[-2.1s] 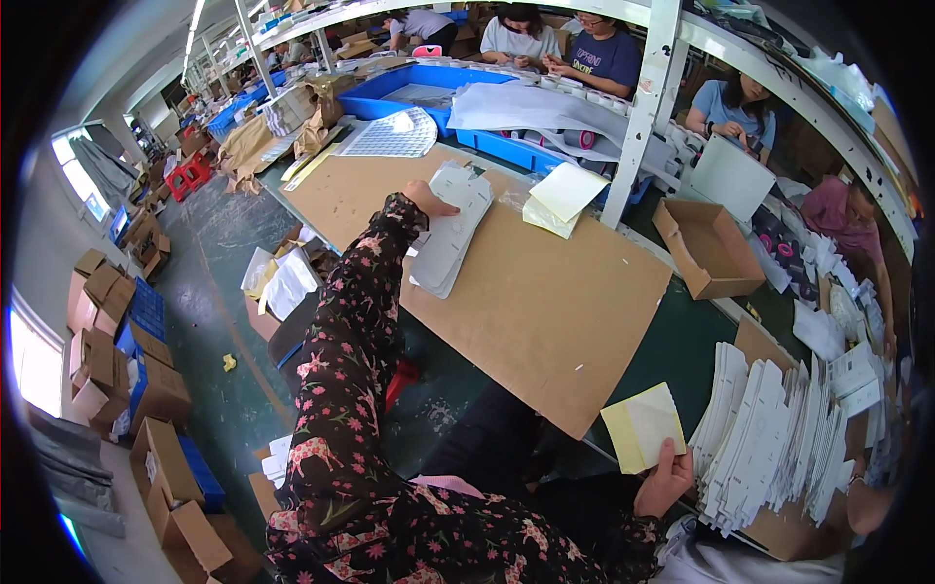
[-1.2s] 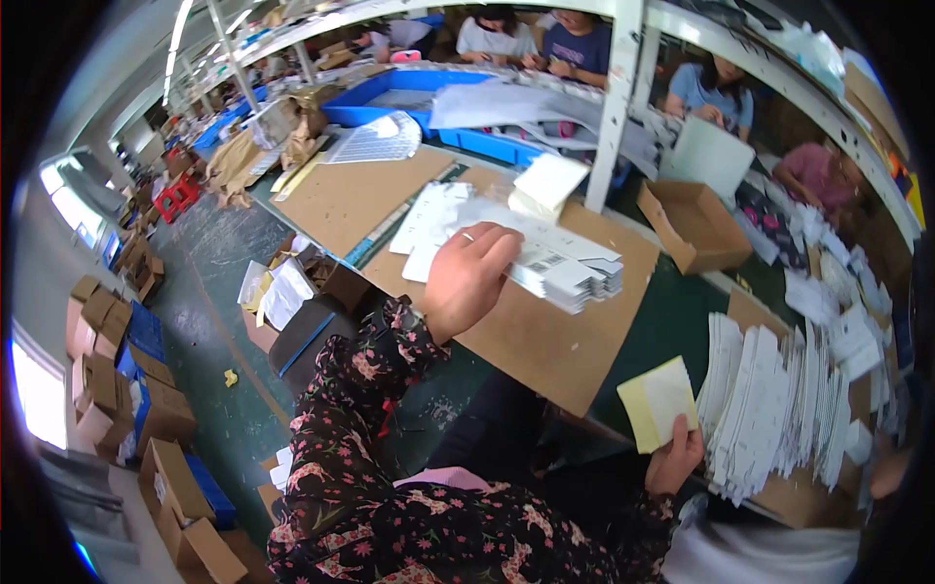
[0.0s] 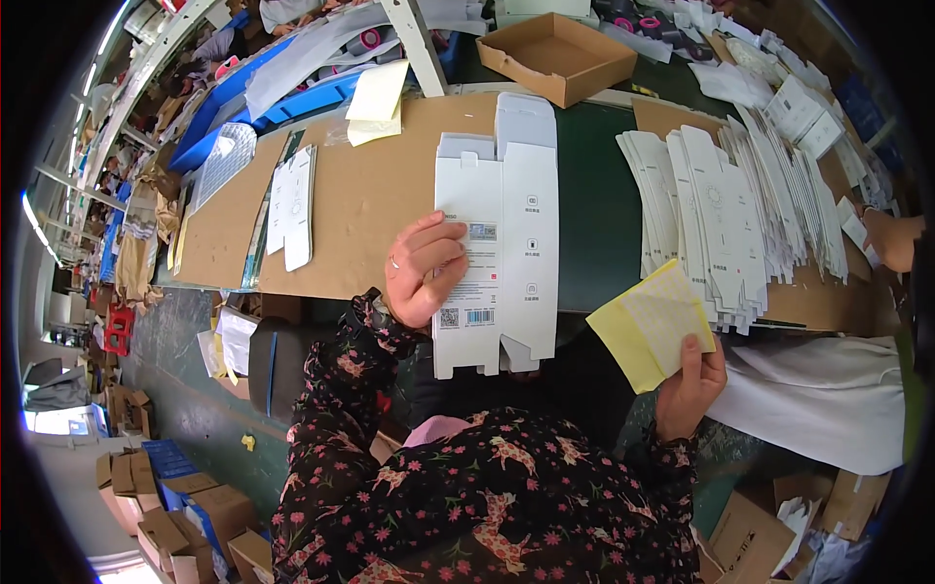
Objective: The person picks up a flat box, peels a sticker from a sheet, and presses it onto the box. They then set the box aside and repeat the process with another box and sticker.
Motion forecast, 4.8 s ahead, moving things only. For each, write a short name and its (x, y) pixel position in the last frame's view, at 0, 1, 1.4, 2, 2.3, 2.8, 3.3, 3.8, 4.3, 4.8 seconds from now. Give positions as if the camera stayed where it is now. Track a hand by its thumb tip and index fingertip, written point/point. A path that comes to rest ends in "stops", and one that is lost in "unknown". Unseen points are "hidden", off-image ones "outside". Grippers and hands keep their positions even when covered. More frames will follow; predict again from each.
yellow sticker sheet: (652, 326) (654, 323) (593, 272) (580, 281) (545, 307) (531, 314) (530, 309) (547, 321) stops
stack of flat white boxes: (497, 245) (535, 279) (533, 268) (563, 260) stops
flat white box: hidden (535, 272) (533, 264) (562, 253) stops
left hand: (465, 266)/(461, 262) (584, 287)/(603, 276) (502, 280)/(486, 233) (497, 260)/(491, 213) (522, 272)/(528, 256) (525, 277)/(528, 274) (526, 272)/(529, 269) (539, 278)/(537, 273) (534, 280)/(536, 276) (528, 280)/(536, 273)
right hand: (693, 340)/(687, 327) (689, 341)/(687, 320) (636, 286)/(625, 264) (627, 285)/(624, 277) (581, 297)/(585, 287) (560, 276)/(559, 268) (552, 272)/(557, 264) (551, 204)/(557, 203) (548, 210)/(556, 208) (539, 205)/(547, 188)

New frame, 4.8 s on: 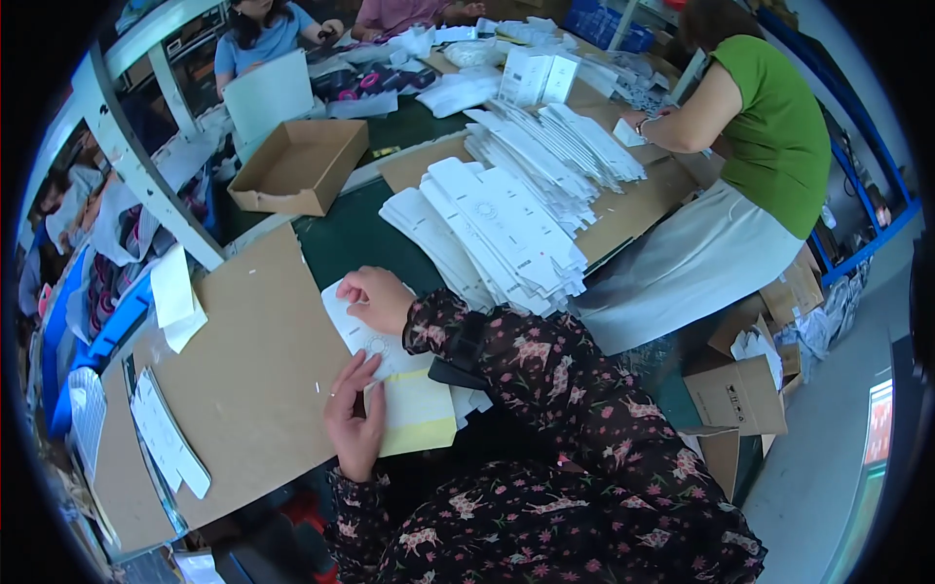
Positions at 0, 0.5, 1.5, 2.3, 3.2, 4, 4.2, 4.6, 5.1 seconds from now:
yellow sticker sheet: (413, 413) (421, 432) (401, 425) (413, 429) (421, 420) (428, 423) (426, 420) (421, 420) (434, 427)
flat white box: (394, 352) (395, 348) (485, 242) stops
left hand: (377, 387)/(379, 377) (380, 411)/(378, 408) (352, 409)/(352, 405) (385, 408)/(387, 401) (386, 387)/(383, 379) (393, 392)/(388, 366) (391, 389)/(386, 364) (384, 390)/(382, 383) (394, 401)/(392, 400)
right hand: (346, 316)/(343, 296) (439, 366)/(442, 337) (530, 251)/(531, 230) (403, 393)/(402, 388) (349, 311)/(354, 306) (361, 313)/(369, 305) (358, 304)/(359, 293) (395, 315)/(386, 294) (454, 355)/(454, 332)

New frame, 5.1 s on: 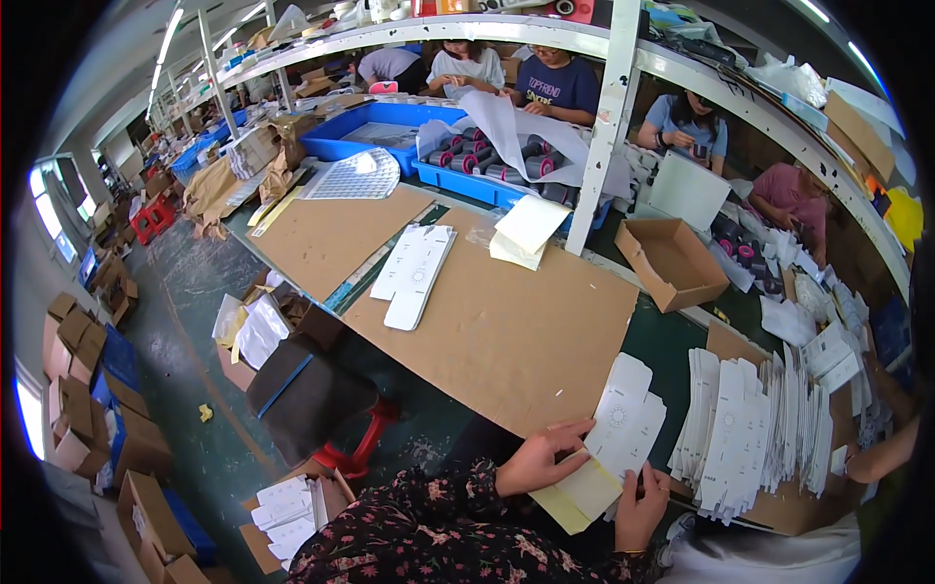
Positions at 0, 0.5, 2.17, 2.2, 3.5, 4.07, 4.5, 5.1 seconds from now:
yellow sticker sheet: (577, 495) (590, 480) (587, 478) (588, 477) (587, 473) (587, 479) stops
flat white box: (625, 423) (627, 417) (738, 439) stops
left hand: (584, 455)/(581, 453) (594, 433)/(598, 441) (590, 443)/(596, 445) (589, 444)/(595, 446) (595, 428)/(597, 434) (594, 437)/(604, 435) stops
right hand: (631, 476)/(646, 465) (630, 475)/(645, 458) (622, 458)/(627, 449) (619, 457)/(625, 449) (613, 435)/(618, 434) (622, 381)/(625, 382) (622, 383)/(626, 384) (621, 386)/(633, 370)

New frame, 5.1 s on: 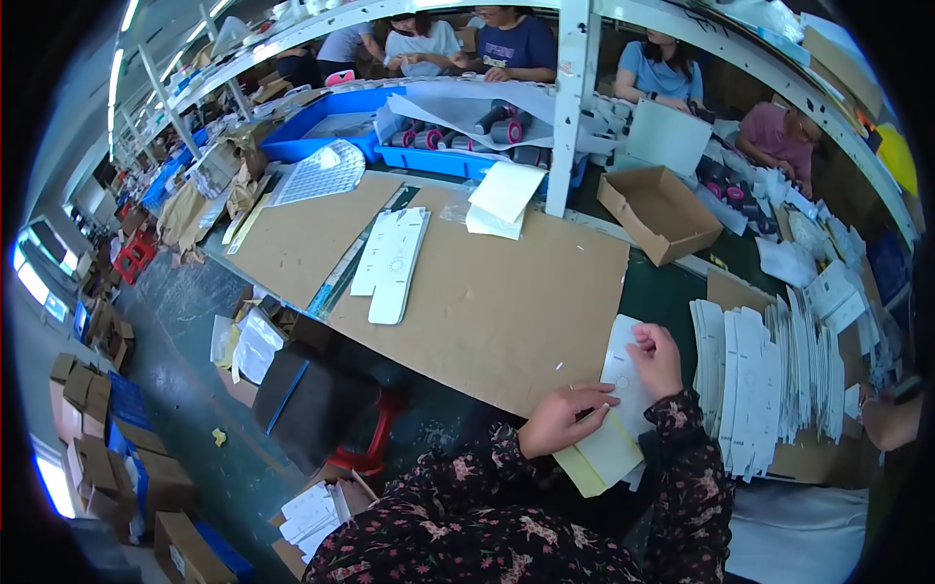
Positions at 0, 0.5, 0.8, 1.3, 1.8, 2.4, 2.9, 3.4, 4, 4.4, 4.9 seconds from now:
flat white box: (628, 391) (628, 391) (628, 391) (628, 391) (639, 387) (654, 381) (749, 391) stops
left hand: (605, 411)/(616, 402) (595, 419)/(593, 419) (596, 419)/(594, 420) (593, 407)/(603, 414) (598, 412)/(607, 415) (602, 420)/(611, 422) (579, 396)/(587, 401) (601, 411)/(606, 417) (605, 416)/(605, 422) (605, 403)/(608, 404) (605, 412)/(606, 410)
right hand: (627, 349)/(637, 331) (648, 451)/(659, 440) (645, 450)/(660, 436) (639, 450)/(660, 429) (642, 449)/(658, 428) (651, 457)/(671, 429) (778, 439)/(782, 425) (646, 429)/(651, 422) (624, 421)/(629, 418) (646, 376)/(650, 373) (624, 341)/(630, 343)

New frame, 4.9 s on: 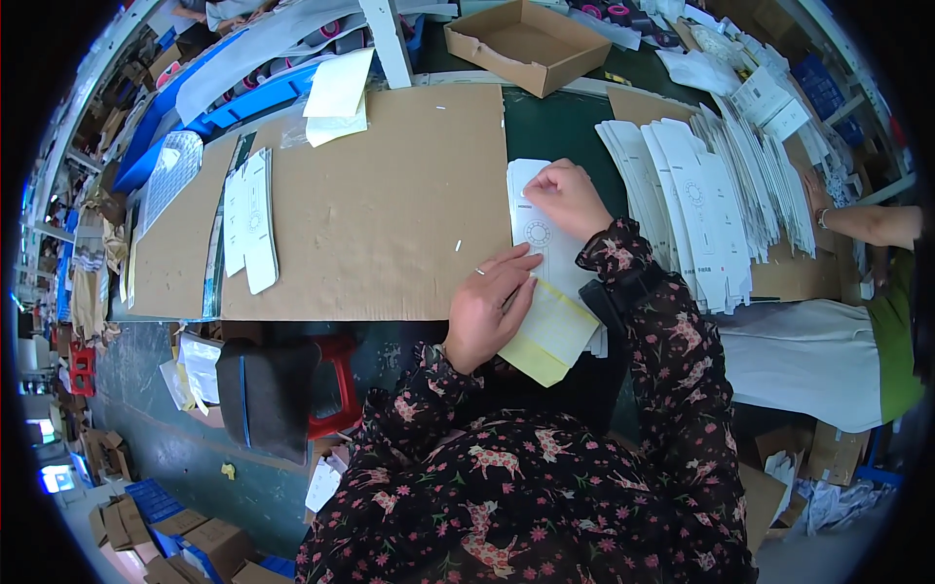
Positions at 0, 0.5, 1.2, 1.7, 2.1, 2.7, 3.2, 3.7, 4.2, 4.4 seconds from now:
yellow sticker sheet: (549, 333) (549, 330) (550, 335) (551, 338) (555, 322) (543, 306) (552, 328) (550, 315) (544, 323) (566, 316)
flat white box: (552, 250) (552, 250) (552, 250) (552, 250) (552, 250) (551, 235) (554, 233) (626, 219) (695, 217) (705, 214)
left hand: (529, 281)/(531, 279) (532, 280)/(532, 276) (534, 281)/(540, 261) (530, 291)/(530, 287) (523, 275)/(535, 279) (507, 272)/(520, 274) (518, 281)/(531, 288) (498, 269)/(515, 269) (499, 280)/(510, 278) (531, 281)/(538, 278)
right hand: (526, 192)/(534, 191) (521, 193)/(533, 189) (557, 218)/(560, 201) (598, 302)/(603, 285) (590, 305)/(597, 277) (593, 304)/(601, 281) (589, 311)/(597, 286) (709, 280)/(706, 264) (726, 260)/(731, 251) (641, 279)/(644, 268)

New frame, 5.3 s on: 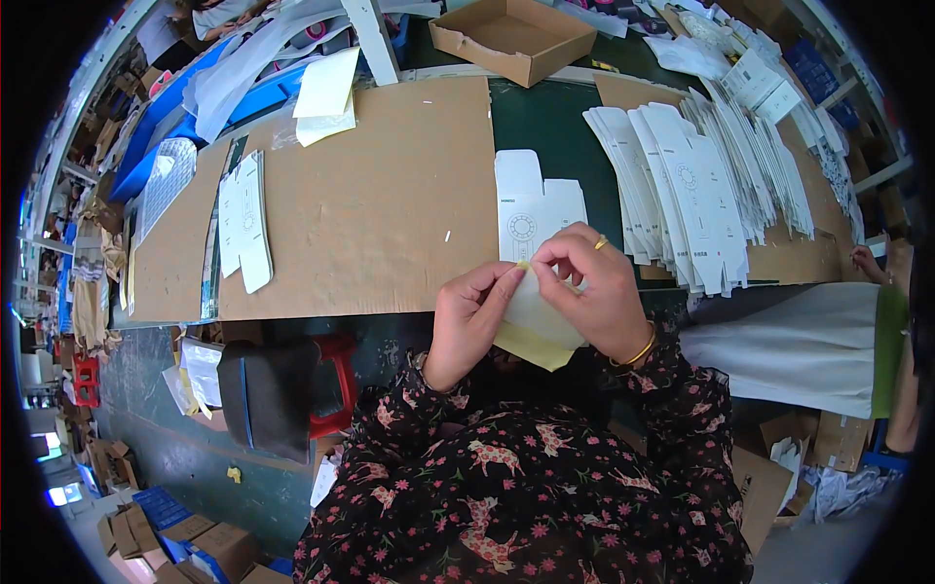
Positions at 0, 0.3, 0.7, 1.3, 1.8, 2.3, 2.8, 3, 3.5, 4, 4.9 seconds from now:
yellow sticker sheet: (538, 321) (539, 326) (539, 326) (541, 325) (528, 327) (528, 332) (535, 335) (530, 329) (518, 325) (538, 300) (507, 291)
flat white box: (541, 229) (541, 229) (541, 229) (541, 229) (541, 229) (552, 240) (560, 226) (639, 199) (708, 195) stops
left hand: (515, 279)/(521, 277) (521, 276)/(519, 272) (521, 276)/(518, 272) (523, 275)/(519, 270) (499, 283)/(500, 278) (502, 281)/(511, 283) (496, 279)/(509, 283) (490, 274)/(506, 281) (475, 275)/(488, 278) (498, 266)/(508, 259) (482, 256)/(471, 242)
right hand: (541, 266)/(548, 258) (532, 186)/(536, 182) (514, 187)/(520, 186) (512, 184)/(518, 168) (593, 253)/(607, 236) (576, 287)/(590, 267) (615, 292)/(622, 264) (695, 267)/(699, 246) (763, 242)/(771, 232) (590, 274)/(593, 253) (550, 285)/(553, 280)

